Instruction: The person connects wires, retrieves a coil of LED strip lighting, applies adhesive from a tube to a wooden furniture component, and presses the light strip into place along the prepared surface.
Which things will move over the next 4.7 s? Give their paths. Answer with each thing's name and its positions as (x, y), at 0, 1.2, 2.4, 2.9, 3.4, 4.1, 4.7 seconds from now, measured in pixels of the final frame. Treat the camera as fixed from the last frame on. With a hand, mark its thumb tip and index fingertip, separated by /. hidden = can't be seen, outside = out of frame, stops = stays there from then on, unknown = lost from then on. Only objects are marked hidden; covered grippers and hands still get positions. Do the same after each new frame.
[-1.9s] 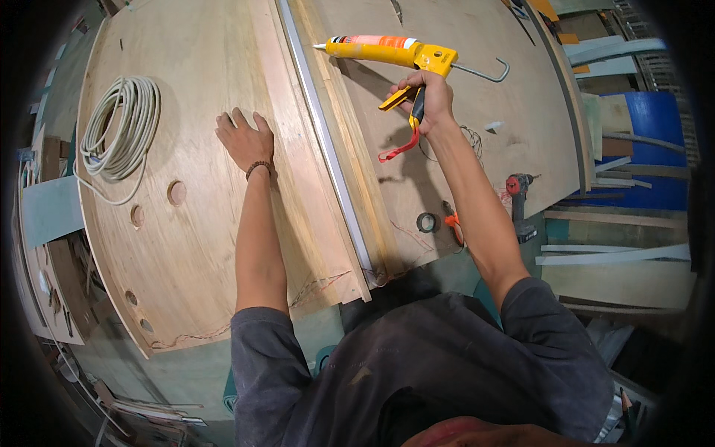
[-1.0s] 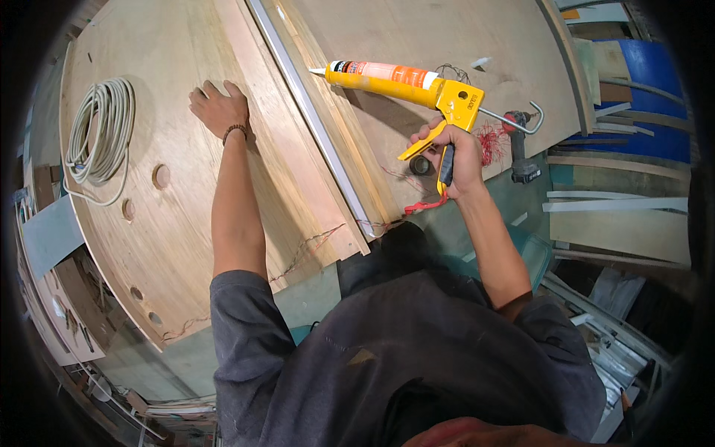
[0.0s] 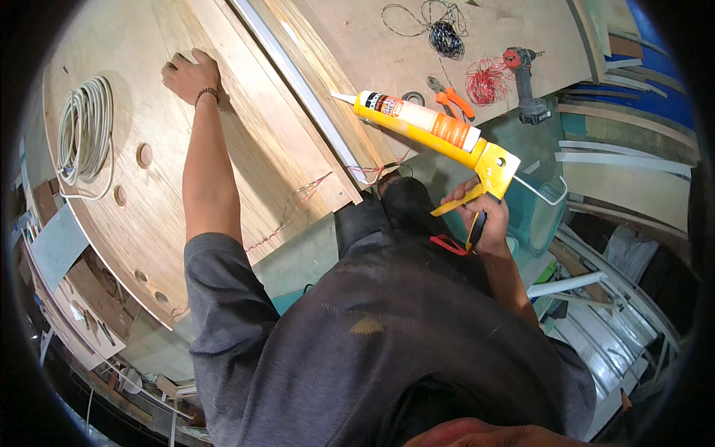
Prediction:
yellow caulking gun with adhesive tube: (465, 150) (470, 218) (520, 199) outside outside outside outside
left hand: (195, 50)/(178, 56) (190, 51)/(172, 57) (194, 56)/(178, 62) (230, 109)/(223, 105) (279, 172)/(274, 169) (371, 52)/(369, 49) (371, 47)/(369, 46)
right hand: (472, 204)/(466, 187) (473, 263)/(470, 244) (507, 250)/(508, 225) outside (389, 19)/outside stops

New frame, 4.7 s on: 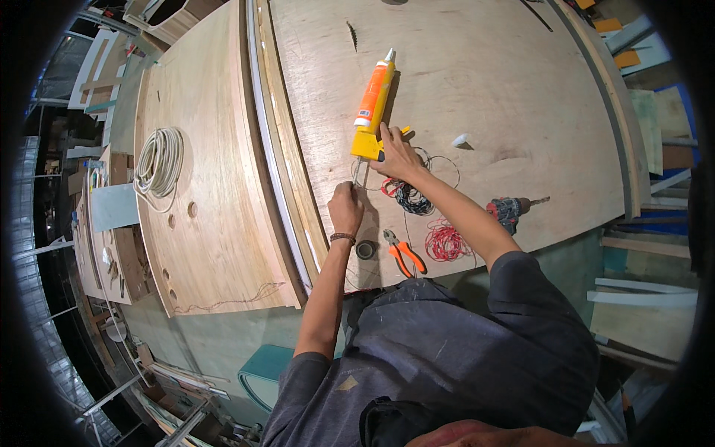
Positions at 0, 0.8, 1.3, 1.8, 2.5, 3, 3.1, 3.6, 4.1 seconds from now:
long white LED light strip: (259, 106) (259, 106) (283, 187) (273, 148) (282, 129) (282, 125) (281, 125) (283, 124) (285, 119)
left hand: (354, 189)/(353, 188) (332, 216)/(325, 216) (309, 270)/(308, 278) (318, 272)/(313, 278) (320, 270)/(313, 272) (322, 264)/(314, 265) (321, 264)/(313, 265) (323, 262)/(315, 262) (323, 259)/(316, 260)
right hand: (375, 163)/(387, 123) (376, 158)/(380, 124) (315, 228)/(317, 223) (288, 196)/(297, 193) (296, 186)/(302, 187) (297, 180)/(303, 180) (298, 180)/(303, 180) (300, 177)/(305, 175) (301, 175)/(305, 172)

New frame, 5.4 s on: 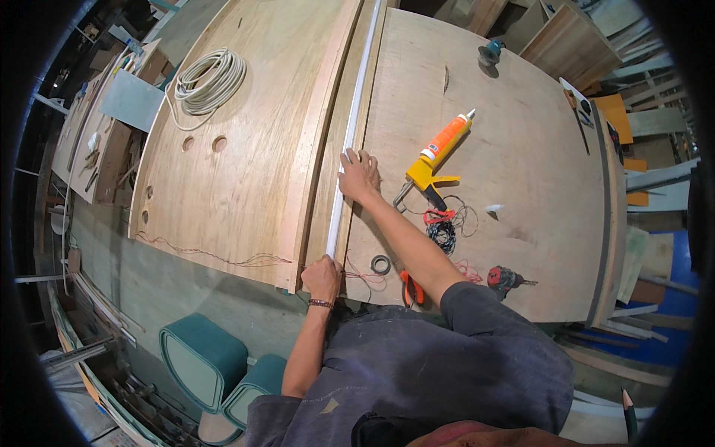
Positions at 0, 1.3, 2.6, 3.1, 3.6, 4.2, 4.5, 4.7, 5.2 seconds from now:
long white LED light strip: (353, 121) (343, 191) (339, 197) (337, 208) (344, 122) (354, 109) (353, 122) (353, 128) (347, 138)
left hand: (332, 259)/(327, 267) (320, 299)/(317, 297) (329, 292)/(320, 286) (330, 293)/(319, 286) (327, 293)/(320, 290) (326, 293)/(320, 291) (326, 294)/(320, 288) (323, 285)/(318, 279) (369, 263)/(336, 238)
right hand: (341, 176)/(343, 157) (341, 176)/(344, 154) (340, 181)/(344, 158) (338, 182)/(341, 159) (334, 187)/(339, 164) (334, 188)/(340, 166) (337, 188)/(342, 164) (338, 188)/(342, 163) (341, 193)/(340, 172)

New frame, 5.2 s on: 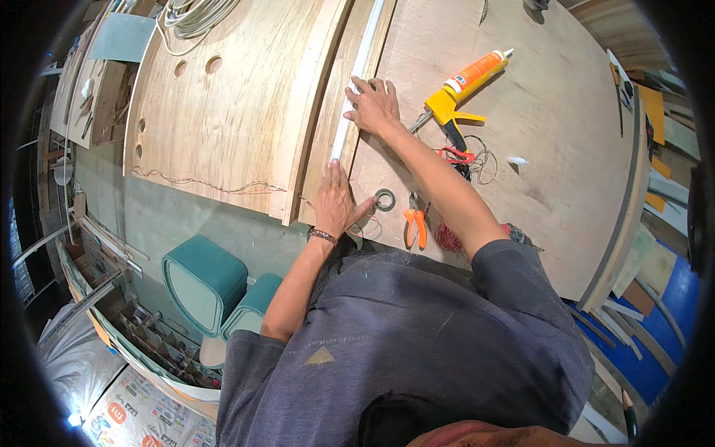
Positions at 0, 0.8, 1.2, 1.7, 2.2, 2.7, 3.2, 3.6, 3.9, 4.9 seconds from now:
long white LED light strip: (363, 54) (374, 32) (375, 24) (384, 1) outside outside outside outside outside outside
left hand: (373, 195)/(340, 164) (380, 116)/(364, 80) (380, 117)/(363, 81) (375, 120)/(361, 89) unknown
right hand: (350, 114)/(351, 90) (378, 27)/(379, 13) (385, 18)/(382, 8) outside outside outside outside outside outside outside

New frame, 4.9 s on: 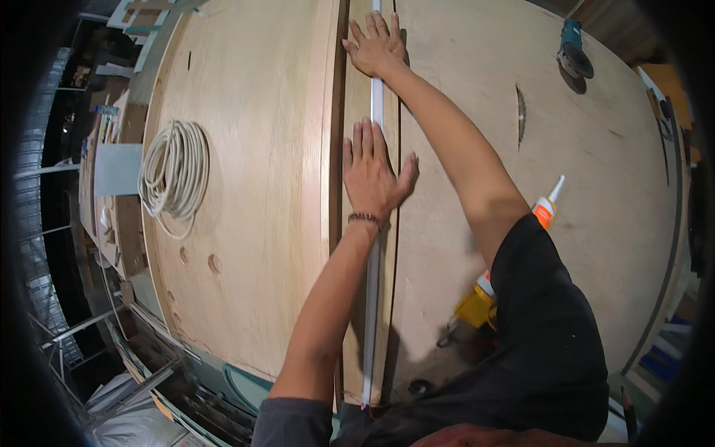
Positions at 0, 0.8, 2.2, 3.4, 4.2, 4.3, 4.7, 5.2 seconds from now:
long white LED light strip: (377, 106) (372, 216) (347, 307) (376, 344) (397, 291) (396, 276) (405, 226) (452, 138)
left hand: (410, 155)/(373, 124) (403, 322)/(377, 295) (307, 425)/(297, 428) (287, 402)/(276, 396) (368, 407)/(364, 396) (372, 401)/(369, 390) (373, 395)/(372, 382) (285, 391)/(284, 384)
right hand: (347, 42)/(355, 19) (348, 64)/(352, 38) (361, 312)/(362, 294) (399, 395)/(387, 385) (394, 392)/(396, 382) (388, 394)/(390, 385) (365, 414)/(375, 409) (242, 411)/(243, 407)

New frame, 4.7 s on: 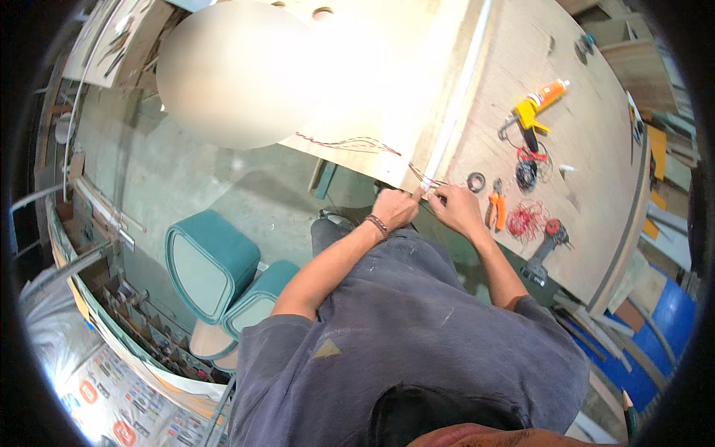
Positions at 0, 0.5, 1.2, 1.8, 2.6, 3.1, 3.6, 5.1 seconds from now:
long white LED light strip: (467, 76) (508, 42) stops
left hand: (414, 208)/(418, 188) (277, 217)/(277, 208) (179, 186)/(180, 181) (146, 150)/(149, 149) (197, 21)/(202, 17) outside outside outside
right hand: (432, 195)/(438, 196) (238, 195)/(244, 188) (144, 173)/(148, 168) (125, 101)/(130, 98) outside outside outside outside

